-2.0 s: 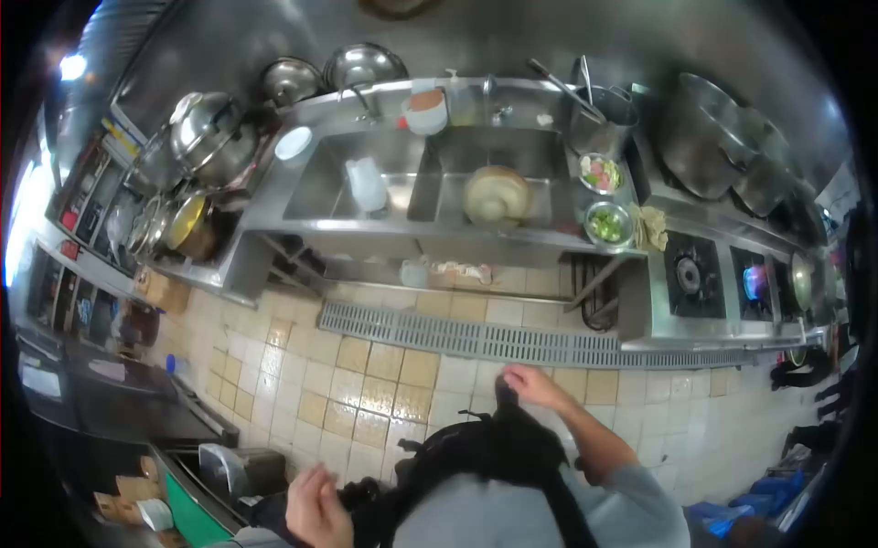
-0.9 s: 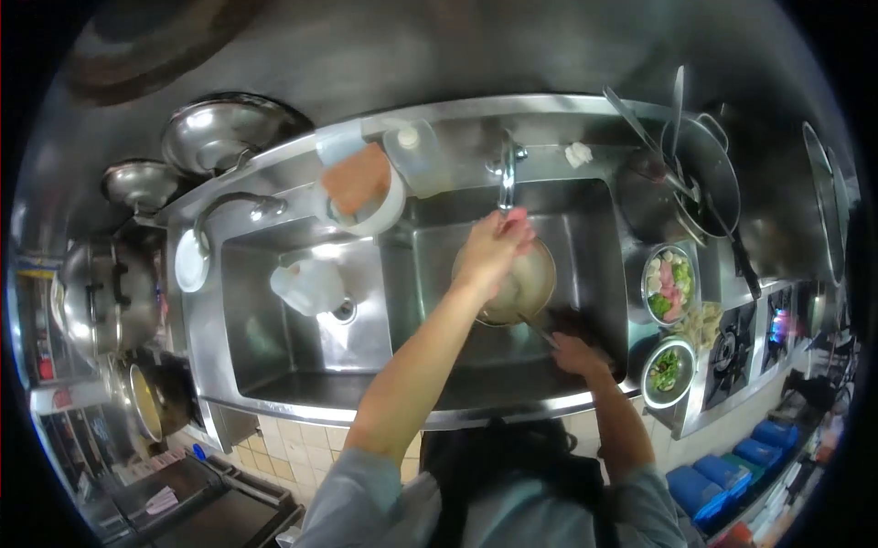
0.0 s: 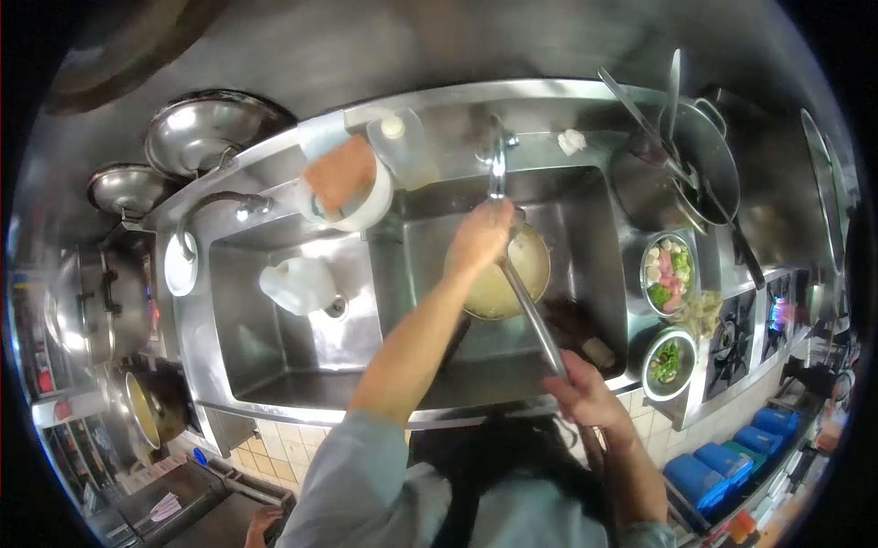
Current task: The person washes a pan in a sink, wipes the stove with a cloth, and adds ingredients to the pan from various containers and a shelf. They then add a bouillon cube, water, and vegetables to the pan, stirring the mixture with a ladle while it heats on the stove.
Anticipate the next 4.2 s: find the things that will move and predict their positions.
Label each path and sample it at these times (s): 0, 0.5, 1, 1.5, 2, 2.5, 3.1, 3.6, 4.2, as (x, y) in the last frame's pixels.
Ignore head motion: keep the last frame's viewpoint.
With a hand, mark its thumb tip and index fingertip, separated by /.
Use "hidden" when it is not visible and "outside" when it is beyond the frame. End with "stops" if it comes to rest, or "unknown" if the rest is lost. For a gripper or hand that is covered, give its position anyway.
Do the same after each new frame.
metal frying pan with black handle: (499, 274) (499, 274) (499, 274) (499, 274) (499, 274) (499, 274) (492, 267) (478, 288) (479, 289)
long steel ladle with wooden handle: (532, 318) (555, 331) (562, 323) (626, 372) (715, 271) (713, 240) (713, 240) hidden hidden
brown scouring pad: (340, 173) (340, 173) (340, 173) (340, 173) (346, 168) (501, 223) (500, 249) (509, 309) (466, 306)
left hand: (521, 206)/(500, 192) (492, 208)/(496, 201) (498, 203)/(503, 184) (396, 259)/(393, 247) (331, 187)/(318, 166) (493, 219)/(487, 197) (465, 316)/(442, 300) (448, 344)/(438, 354) (448, 339)/(440, 359)
right hand: (549, 385)/(545, 364) (555, 405)/(555, 371) (553, 413)/(552, 390) (591, 476)/(606, 456) (704, 343)/(715, 313) (670, 330)/(658, 302) (494, 253)/(495, 242) (504, 303)/(501, 302) (465, 299)/(468, 291)

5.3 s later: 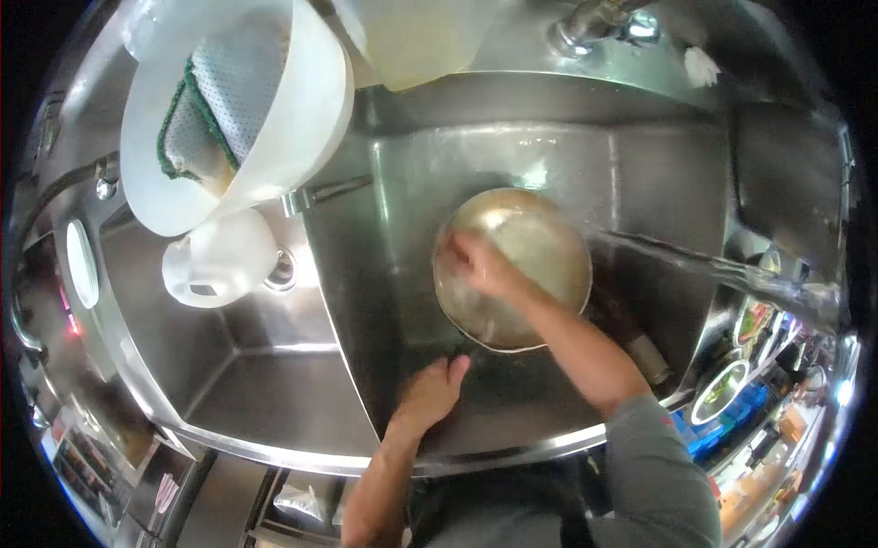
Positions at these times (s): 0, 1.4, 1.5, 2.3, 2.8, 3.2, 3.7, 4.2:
metal frying pan with black handle: (513, 271) (499, 267) (502, 255) (505, 267) (508, 267) (512, 272) (538, 304) (624, 314)
brown scouring pad: (451, 255) (513, 198) (540, 256) (516, 256) (466, 268) (458, 293) (479, 195) (482, 298)
left hand: (464, 357)/(448, 373) (453, 358)/(434, 375) (455, 349)/(436, 361) (461, 355)/(445, 377) (460, 354)/(445, 373) (483, 401)/(475, 399) (471, 486)/(452, 470) (496, 516)/(484, 506)
right hand: (451, 259)/(450, 251) (508, 225)/(505, 215) (532, 256)/(540, 252) (514, 256)/(517, 255) (471, 274)/(475, 272) (460, 305)/(460, 293) (500, 225)/(495, 202) (522, 373)/(507, 338)

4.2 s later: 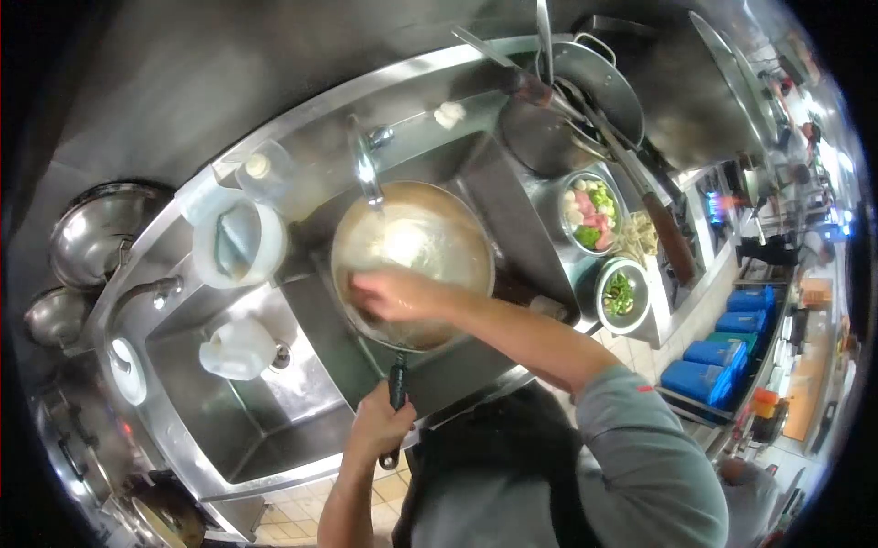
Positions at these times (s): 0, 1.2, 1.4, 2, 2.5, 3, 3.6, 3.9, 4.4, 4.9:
metal frying pan with black handle: (413, 264) (372, 304) (401, 308) (408, 270) (403, 248) (405, 271) (385, 301) (371, 287) (587, 341) (732, 322)
long steel ladle with wooden handle: (628, 162) (628, 162) (628, 162) (628, 162) (628, 162) (628, 162) (628, 162) (635, 177) (768, 232) (783, 314)
brown scouring pad: (361, 292) (392, 313) (266, 273) (241, 266) stops
left hand: (408, 404)/(401, 402) (372, 409)/(359, 405) (388, 400)/(381, 394) (387, 348)/(381, 338) (390, 361)/(386, 359) (372, 383)/(364, 376) (352, 418)/(343, 402) (397, 459)/(383, 431) (551, 510)/(548, 513) (668, 452)/(668, 449)
right hand: (369, 303)/(359, 293) (392, 321)/(384, 308) (283, 285)/(276, 257) (331, 219)/(331, 226) (393, 137)/(397, 136) (374, 129)/(378, 146) (704, 220)/(644, 207) (690, 228)/(675, 225) (752, 387)/(765, 333) (785, 378)/(788, 349)

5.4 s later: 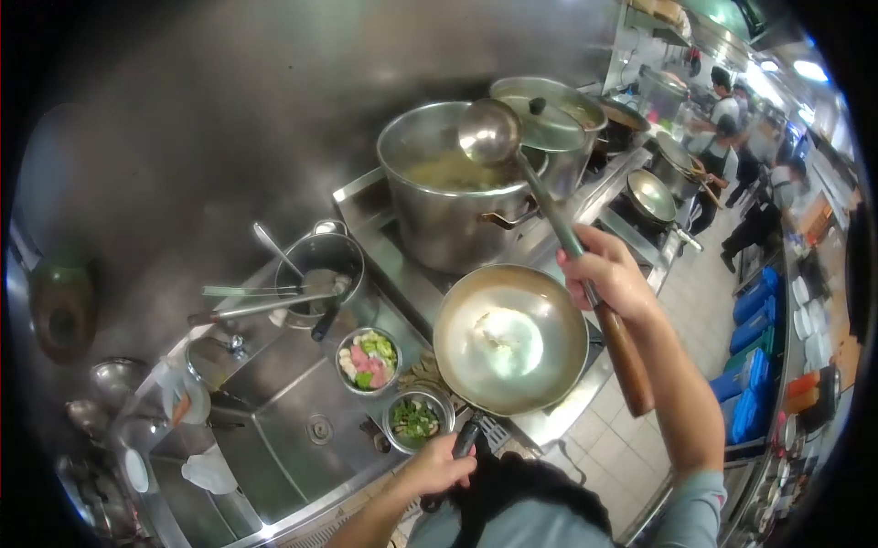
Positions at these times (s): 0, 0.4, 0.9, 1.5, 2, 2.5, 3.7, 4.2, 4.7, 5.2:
metal frying pan with black handle: (510, 340) (519, 322) (527, 316) (572, 319) (596, 310) (582, 302) (566, 290) (584, 295) (568, 290) (552, 292)
long steel ladle with wooden handle: (564, 236) (531, 193) (532, 183) (626, 184) (683, 333) (657, 281) (583, 171) (668, 291) (641, 221) (518, 192)
left hand: (478, 463)/(472, 454) (483, 444)/(480, 437) (527, 441)/(520, 436) (570, 440)/(563, 436) (591, 417)/(584, 412) (577, 408)/(570, 404) (565, 403)/(558, 401) (590, 404)/(583, 401) (573, 403)/(568, 400) (556, 401)/(549, 402)
right hand: (571, 270)/(557, 254) (520, 187)/(520, 196) (535, 168)/(535, 177) (676, 176)/(654, 194) (725, 333)/(713, 345) (711, 349)/(691, 305) (614, 154)/(604, 166) (724, 293)/(688, 296) (698, 290)/(674, 249) (528, 191)/(523, 197)

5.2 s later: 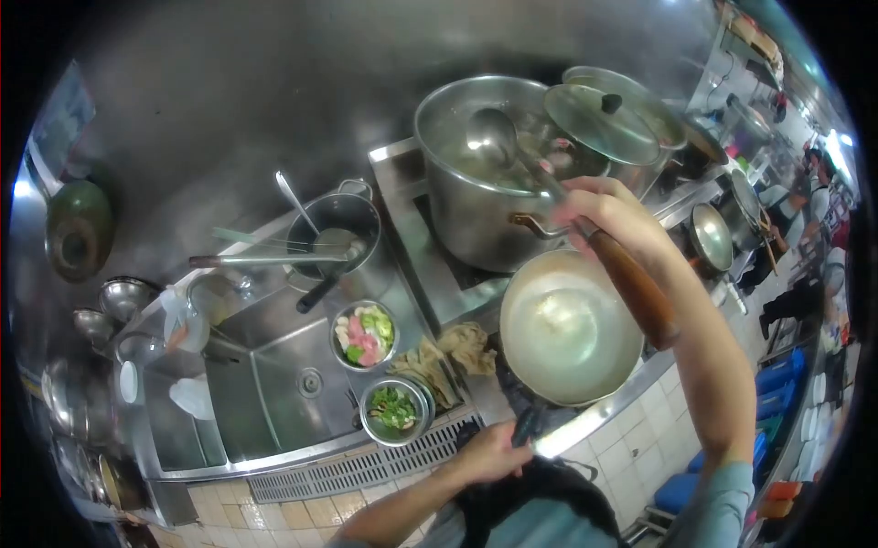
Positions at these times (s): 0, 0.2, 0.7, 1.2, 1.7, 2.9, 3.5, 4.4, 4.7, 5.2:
metal frying pan with black handle: (571, 327) (566, 326) (572, 329) (585, 340) (574, 330) (576, 328) (656, 351) (680, 272) (669, 276) (657, 291)
long steel ladle with wooden handle: (562, 201) (563, 193) (689, 227) (700, 404) (703, 301) (616, 208) (769, 401) (741, 402) (735, 435) (728, 445)
left hand: (532, 450)/(525, 447) (528, 446)/(520, 447) (533, 461)/(527, 453) (554, 469)/(550, 460) (540, 459)/(534, 452) (528, 448)/(523, 443) (635, 462)/(632, 458) (684, 347)/(681, 346) (679, 347)/(676, 345) (673, 362)/(666, 361)
right hand: (567, 210)/(561, 214) (574, 184)/(563, 192) (732, 222)/(692, 237) (735, 435)/(698, 417) (722, 404)/(715, 330) (640, 205)/(621, 214) (780, 402)/(769, 400) (730, 441)/(742, 417) (722, 467)/(733, 451) (725, 462)/(727, 455)

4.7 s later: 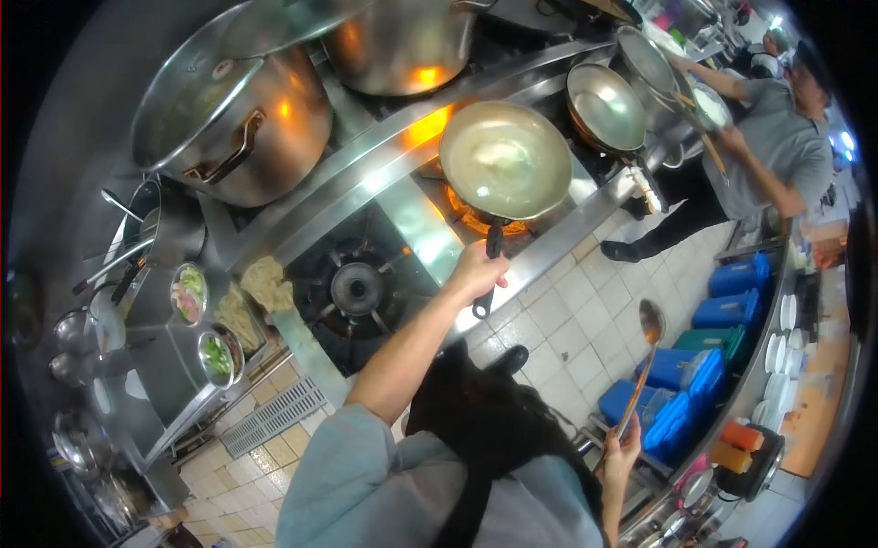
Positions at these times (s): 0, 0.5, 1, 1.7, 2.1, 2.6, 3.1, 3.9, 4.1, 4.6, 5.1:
metal frying pan with black handle: (505, 160) (500, 180) stops
long steel ladle with wooden handle: (637, 390) (646, 384) (631, 361) (599, 340) (609, 345) (603, 333) (597, 335) (585, 344) (585, 336) (580, 338) (600, 377)
crumpled yellowish cloth: (268, 284) (268, 284) (262, 281) (367, 200) (411, 228) (377, 372) (331, 228) (238, 256) (273, 316) (261, 322) (296, 260)
left hand: (505, 265)/(501, 263) (516, 281)/(509, 278) (297, 283)/(265, 281) (373, 192)/(375, 176) (439, 238)/(436, 216) (395, 386)/(393, 368) (340, 258)/(336, 228) (252, 275)/(240, 251) (286, 328)/(277, 309) (276, 329)/(256, 318) (606, 310)/(608, 302)
right hand: (610, 434)/(633, 412) (639, 409)/(646, 396) (631, 377)/(633, 366) (602, 378)/(610, 359) (610, 377)/(616, 360) (616, 364)/(615, 346) (604, 369)/(608, 353) (596, 385)/(598, 366) (603, 380)/(600, 361) (589, 375)/(590, 360) (591, 407)/(599, 393)

